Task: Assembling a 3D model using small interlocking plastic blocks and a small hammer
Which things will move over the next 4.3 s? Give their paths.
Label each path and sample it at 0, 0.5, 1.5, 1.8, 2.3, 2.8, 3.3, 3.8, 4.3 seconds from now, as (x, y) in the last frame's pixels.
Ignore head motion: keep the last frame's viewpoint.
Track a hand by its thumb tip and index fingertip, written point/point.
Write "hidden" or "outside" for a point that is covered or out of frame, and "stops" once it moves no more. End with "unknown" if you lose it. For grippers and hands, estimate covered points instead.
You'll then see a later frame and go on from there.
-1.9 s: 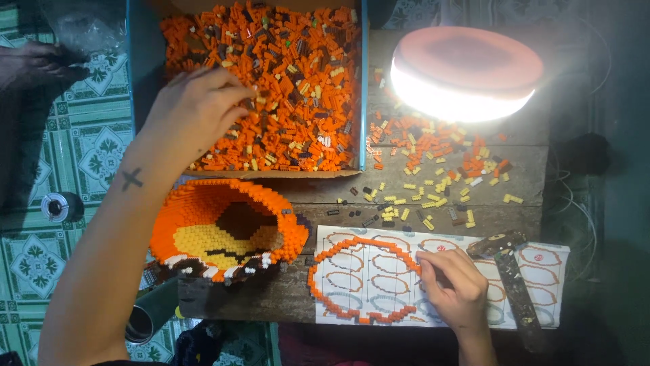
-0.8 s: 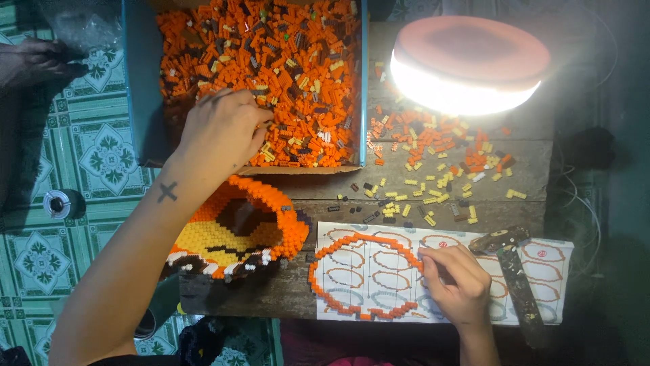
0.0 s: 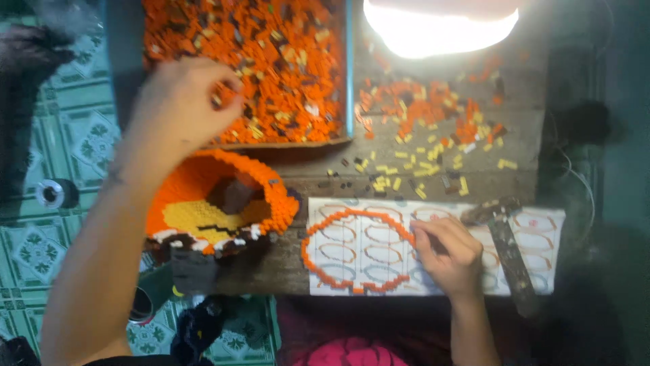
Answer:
small orange block: (240, 89) (317, 324) (434, 290) (432, 282) (426, 268) (426, 260) (427, 256) (427, 258) (439, 247)
left hand: (240, 99)/(240, 91) (311, 324)/(312, 320) (395, 290)/(397, 287) (397, 293)/(398, 290) (395, 277)/(396, 275) (408, 263)/(415, 245) (377, 264)/(376, 256) (381, 266)/(382, 261) (384, 269)/(385, 264)
right hand: (419, 228)/(415, 225) (425, 230)/(417, 216) (429, 290)/(436, 294) (431, 281)/(433, 286) (430, 266)/(427, 267) (424, 264)/(424, 262) (424, 256)/(425, 259) (425, 258)/(426, 261) (443, 247)/(440, 249)

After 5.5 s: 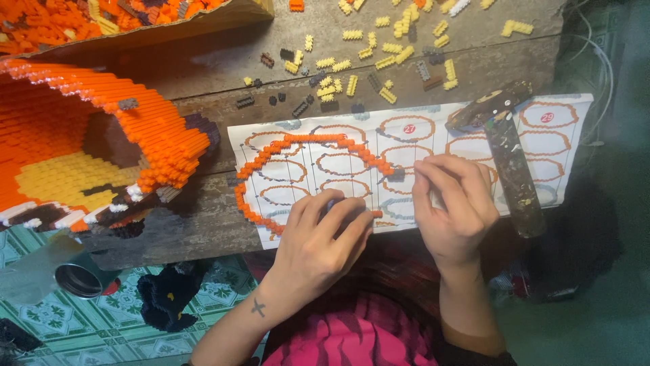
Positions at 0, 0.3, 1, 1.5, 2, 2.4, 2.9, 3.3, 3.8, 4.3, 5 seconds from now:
open ring of orange blocks: (317, 182) (317, 182) (320, 176) (321, 176) (319, 168) (319, 168) (313, 169) (313, 172) (314, 173) (303, 179) (308, 180)
left hand: (372, 223)/(371, 215) (370, 222)/(371, 215) (371, 221)/(374, 213) (372, 225)/(375, 215) (366, 223)/(372, 209) (364, 222)/(375, 207) (356, 228)/(366, 214) (321, 233)/(323, 222) (334, 235)/(339, 229) (395, 181)/(382, 176) (397, 171)/(387, 161)
right hand: (423, 165)/(416, 164) (420, 169)/(412, 164) (407, 169)/(408, 161) (408, 170)/(410, 161) (408, 170)/(411, 161) (408, 170)/(410, 161) (405, 172)/(407, 165) (409, 176)/(405, 165) (437, 170)/(428, 162) (425, 168)/(424, 172) (419, 167)/(420, 168)

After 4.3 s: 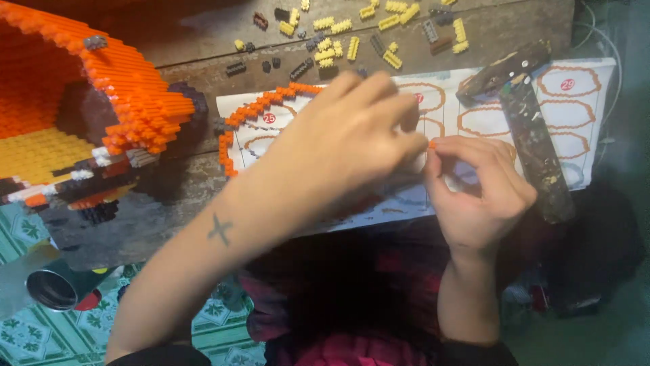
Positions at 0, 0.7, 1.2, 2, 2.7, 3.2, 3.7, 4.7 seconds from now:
small orange block: (431, 145) (425, 144) (421, 144) (395, 157) (393, 152) (395, 155) (393, 154) hidden
left hand: (406, 152)/(390, 146) (408, 143)/(396, 132) (402, 138)/(369, 140) (403, 138)/(366, 140) (399, 134)/(370, 141) (401, 132)/(377, 138) (401, 130)/(376, 140) (392, 139)/(382, 139)
right hand: (439, 140)/(438, 144) (432, 139)/(433, 139) (428, 140)/(426, 139) (400, 162)/(396, 163) (399, 155)/(397, 156) (401, 158)/(398, 159) (399, 157)/(397, 160) (407, 160)/(395, 153)

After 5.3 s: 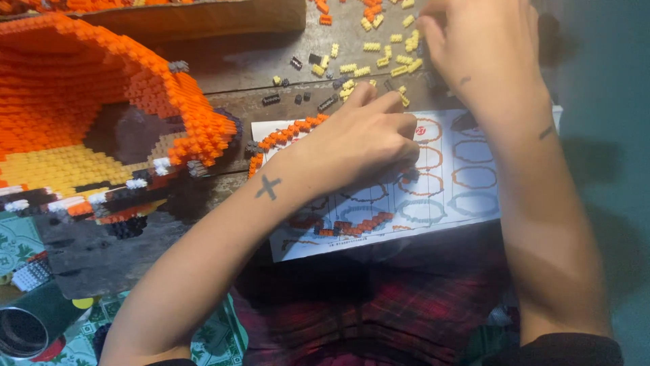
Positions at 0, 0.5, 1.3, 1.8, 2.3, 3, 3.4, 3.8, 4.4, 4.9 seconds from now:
open ring of orange blocks: (325, 175) (326, 176) (329, 176) (331, 177) (332, 177) (330, 176) (333, 176) (333, 180) (341, 191) (336, 189)
small orange block: hidden hidden (444, 181) (416, 189) (411, 183) (411, 183) (410, 183) (410, 185) stops
left hand: (410, 167)/(389, 164) (413, 178)/(395, 165) (416, 188)/(400, 167) (419, 183)/(400, 176) (418, 180)/(397, 176) (413, 175)/(392, 174) (411, 183)/(397, 180) (409, 186)/(410, 177) (405, 147)/(414, 137) outside

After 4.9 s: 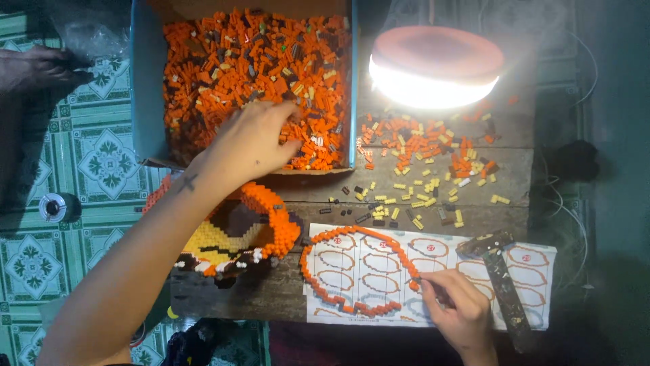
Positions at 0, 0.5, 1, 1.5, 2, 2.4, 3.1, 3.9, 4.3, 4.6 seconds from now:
small orange block: hidden hidden hidden hidden hidden hidden hidden hidden (233, 123) (290, 343)
left hand: (300, 145)/(299, 115) (308, 159)/(300, 125) (297, 90)/(310, 115) (285, 79)/(315, 89) (272, 97)/(301, 84) (267, 96)/(294, 82) (282, 114)/(299, 83) (283, 121)/(284, 114) (232, 124)/(229, 125) (285, 335)/(294, 325)
right hand: (425, 280)/(424, 279) (426, 279)/(424, 278) (430, 277)/(427, 275) (431, 277)/(428, 275) (431, 277)/(429, 275) (433, 277)/(430, 276) (434, 279)/(431, 277) (435, 277)/(431, 275) (437, 278)/(435, 277) (450, 286)/(449, 283)

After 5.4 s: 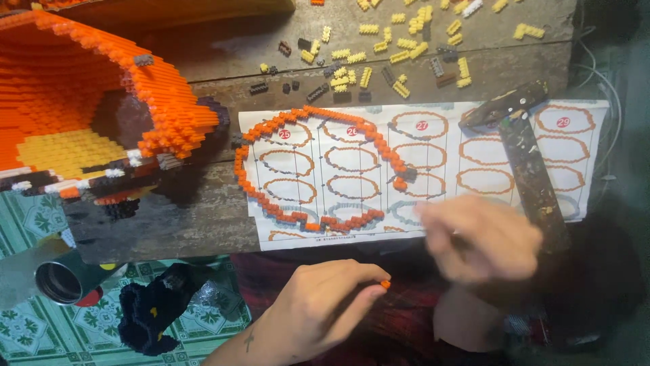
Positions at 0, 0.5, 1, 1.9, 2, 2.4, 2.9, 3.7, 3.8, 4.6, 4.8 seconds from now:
small orange block: (385, 284) (389, 290) (424, 207) (406, 195) (407, 193) (403, 193) stops
left hand: (380, 291)/(386, 279) (384, 305)/(392, 286) outside (403, 162)/(404, 140) (401, 162)/(410, 145) (398, 160)/(387, 157) (398, 160)/(386, 157) (396, 163)/(378, 161) (397, 167)/(385, 161) (398, 171)/(387, 165) (402, 173)/(383, 164)
right hand: (431, 215)/(420, 210) (392, 296)/(387, 288) (428, 208)/(430, 210) (408, 199)/(410, 199) (410, 196)/(411, 196) (403, 196)/(403, 195) stops

